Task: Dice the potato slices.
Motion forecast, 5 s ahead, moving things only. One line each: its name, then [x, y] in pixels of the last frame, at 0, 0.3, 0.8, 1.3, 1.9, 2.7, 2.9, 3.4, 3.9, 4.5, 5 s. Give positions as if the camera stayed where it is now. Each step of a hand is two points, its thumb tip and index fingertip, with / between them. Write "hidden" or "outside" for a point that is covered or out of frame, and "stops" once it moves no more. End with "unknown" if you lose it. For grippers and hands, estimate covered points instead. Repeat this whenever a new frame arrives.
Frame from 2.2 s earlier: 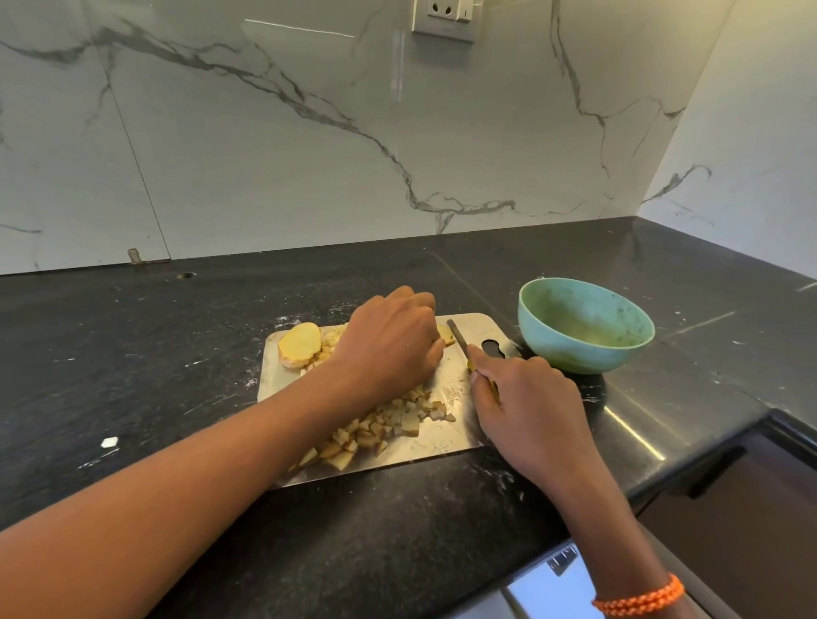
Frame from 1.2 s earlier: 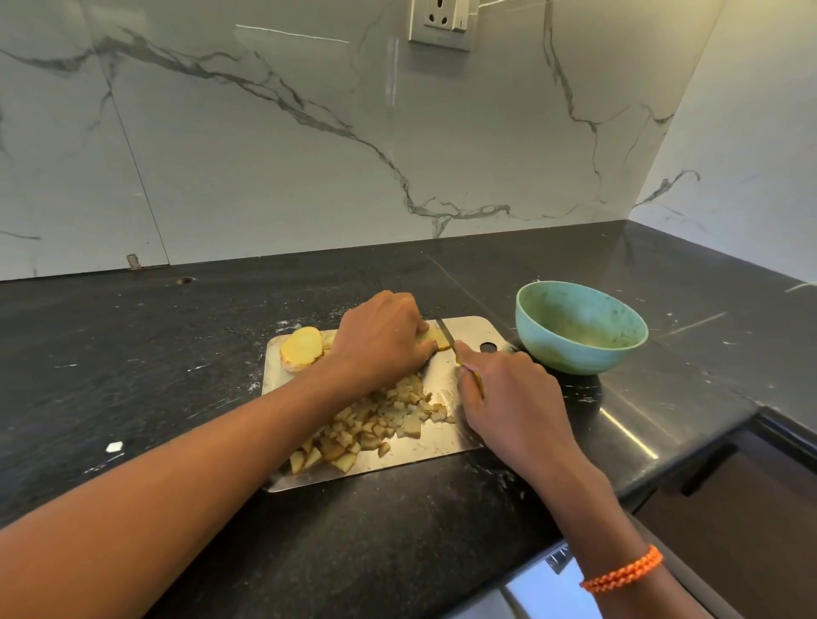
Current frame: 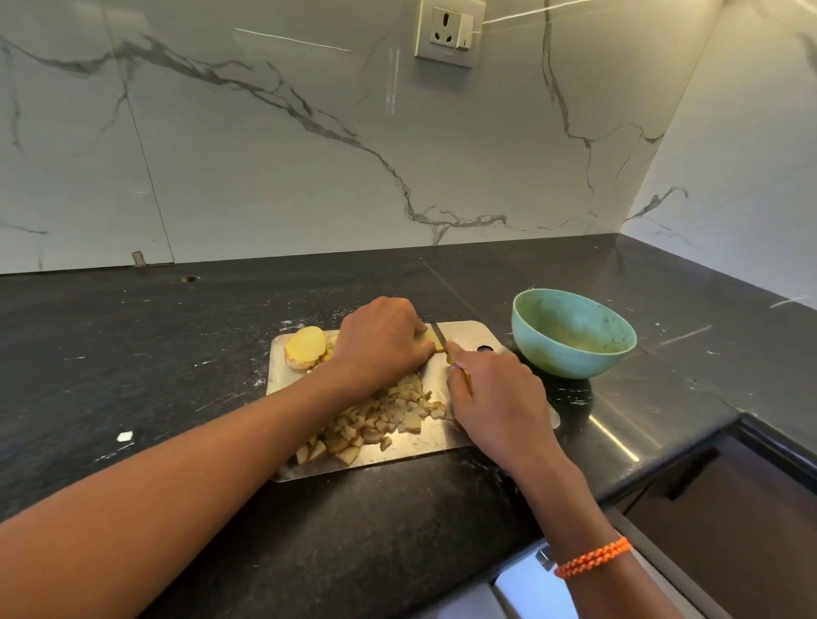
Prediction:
small knife with yellow handle: [449, 356] [451, 362] [464, 355] [442, 355] [457, 380] [437, 361] [453, 376] [442, 357] [429, 355] [457, 385] [429, 358]
left hand: [436, 335]/[421, 325] [433, 336]/[416, 333] [434, 336]/[422, 318] [429, 337]/[410, 338] [427, 336]/[413, 333] [425, 336]/[414, 326] [423, 334]/[411, 326] [414, 330]/[407, 323] [414, 333]/[407, 326] [423, 336]/[406, 326] [401, 330]/[398, 327]
right hand: [455, 358]/[445, 332] [459, 376]/[448, 357] [469, 364]/[459, 331] [447, 361]/[436, 335] [467, 394]/[454, 358] [444, 374]/[430, 345] [460, 391]/[447, 355] [445, 361]/[436, 331] [435, 363]/[427, 355] [463, 397]/[451, 359] [434, 360]/[425, 333]

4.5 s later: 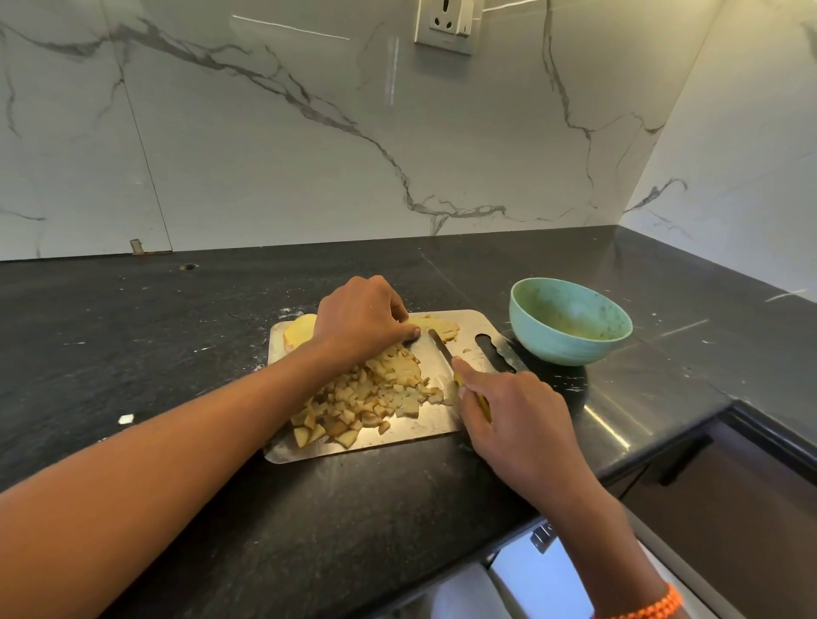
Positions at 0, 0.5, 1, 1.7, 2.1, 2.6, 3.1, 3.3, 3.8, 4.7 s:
small knife with yellow handle: [454, 370] [428, 344] [431, 353] [430, 348] [431, 354] [487, 341] [468, 355] [476, 347] [478, 361] [444, 347]
potato slice cut into strips: [434, 328] [429, 326] [433, 329] [433, 326] [435, 328] [435, 329] [412, 338] [412, 340] hidden hidden
left hand: [421, 324]/[405, 314] [399, 318]/[397, 315] [417, 322]/[401, 318] [395, 317]/[396, 316] [411, 321]/[398, 318] [403, 308]/[399, 318] [382, 299]/[404, 308] [386, 301]/[408, 309] [384, 302]/[407, 315] [310, 341]/[324, 320]
right hand: [461, 382]/[449, 345] [433, 346]/[423, 320] [437, 364]/[425, 334] [435, 353]/[426, 323] [440, 362]/[427, 334] [498, 349]/[491, 324] [483, 365]/[472, 342] [485, 352]/[476, 329] [490, 369]/[479, 344] [458, 351]/[449, 330]

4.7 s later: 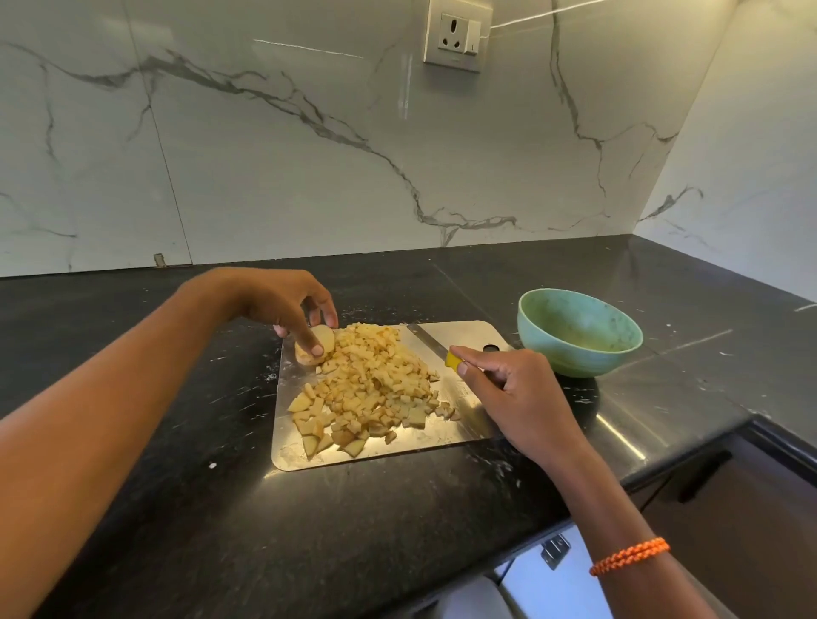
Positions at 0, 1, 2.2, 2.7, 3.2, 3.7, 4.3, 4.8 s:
small knife with yellow handle: [451, 357] [471, 339] [465, 357] [475, 381] [466, 352] [465, 365] [475, 368] [452, 353]
round potato slice: [315, 342] [370, 294] [441, 344] stops
left hand: [321, 351]/[334, 330] [368, 272]/[380, 268] [453, 359]/[441, 324] [454, 353]/[440, 322] [454, 350]/[437, 321] stops
right hand: [464, 362]/[455, 341] [486, 342]/[482, 323] [466, 368]/[459, 338] [479, 396]/[470, 360] [467, 355]/[461, 326] [472, 378]/[462, 348] [480, 382]/[473, 349] [456, 355]/[448, 333]

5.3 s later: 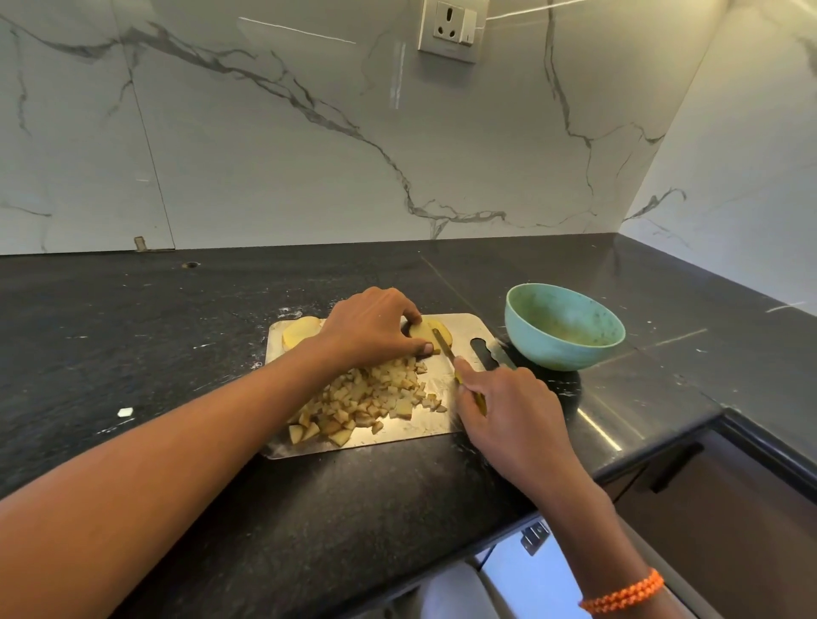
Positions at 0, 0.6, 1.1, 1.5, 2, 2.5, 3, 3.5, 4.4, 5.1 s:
small knife with yellow handle: [456, 366] [438, 343] [437, 350] [459, 377] [435, 343] [430, 346] [457, 373] [431, 348] [463, 357] [480, 339]
left hand: [438, 340]/[424, 310] [434, 339]/[417, 320] [434, 340]/[416, 316] [434, 340]/[416, 318] [416, 323]/[407, 316] [419, 321]/[411, 323] [423, 324]/[413, 321] [416, 323]/[411, 319] [419, 319]/[416, 318] [427, 332]/[462, 321]
right hand: [462, 380]/[453, 346] [441, 342]/[434, 317] [441, 359]/[431, 345] [465, 392]/[455, 358] [438, 344]/[432, 320] [431, 350]/[428, 346] [467, 391]/[456, 356] [436, 351]/[427, 323] [474, 373]/[467, 339] [484, 349]/[477, 321]

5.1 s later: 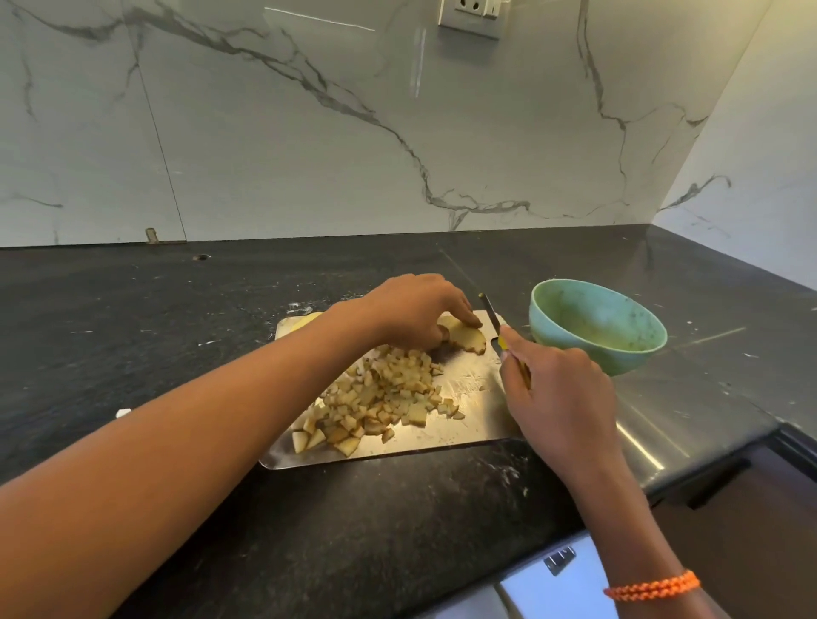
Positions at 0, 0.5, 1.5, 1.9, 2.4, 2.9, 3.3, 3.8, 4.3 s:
small knife with yellow handle: [502, 341] [478, 342] [474, 345] [474, 345] [481, 340] [467, 343] [487, 380] [466, 340] [462, 345]
round potato slice: [463, 336] [450, 324] [457, 327] [451, 326] stops
left hand: [444, 330]/[482, 319] [453, 326]/[449, 299] [465, 331]/[450, 326] [452, 318]/[429, 318] [457, 328]/[438, 308] [458, 328]/[437, 307] [460, 327]/[443, 300] [454, 328]/[435, 304] [455, 329]/[432, 312]
right hand: [507, 352]/[499, 321] [480, 348]/[473, 317] [481, 354]/[471, 324] [480, 354]/[471, 323] [484, 349]/[478, 314] [474, 351]/[465, 344] [494, 400]/[482, 363] [472, 345]/[464, 313] [468, 356]/[458, 332]

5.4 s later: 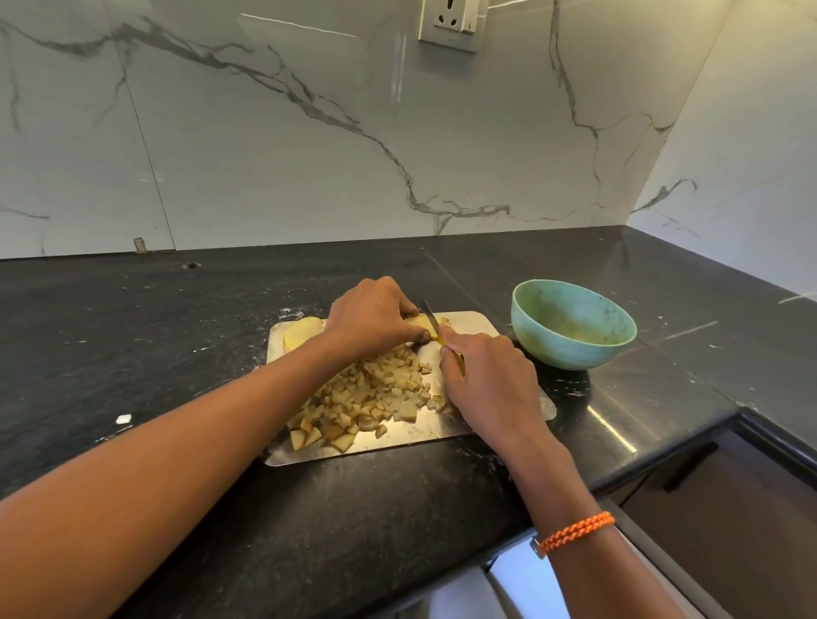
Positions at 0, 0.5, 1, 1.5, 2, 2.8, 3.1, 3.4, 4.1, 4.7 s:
small knife with yellow handle: [440, 337] [449, 354] [457, 346] [435, 337] [437, 345] [432, 336] [424, 337] [425, 337] [450, 345] [419, 339]
left hand: [430, 326]/[415, 307] [431, 323]/[419, 306] [428, 324]/[415, 305] [425, 323]/[409, 310] [424, 323]/[408, 313] [407, 315]/[405, 311] [410, 315]/[406, 312] [424, 324]/[407, 319] [404, 312]/[398, 311] [413, 323]/[398, 320]
right hand: [446, 339]/[441, 311] [457, 369]/[445, 336] [461, 356]/[456, 324] [441, 340]/[435, 313] [445, 359]/[434, 333] [435, 340]/[430, 315] [431, 346]/[425, 339] [432, 349]/[428, 346] [455, 356]/[449, 324] [428, 353]/[419, 330]

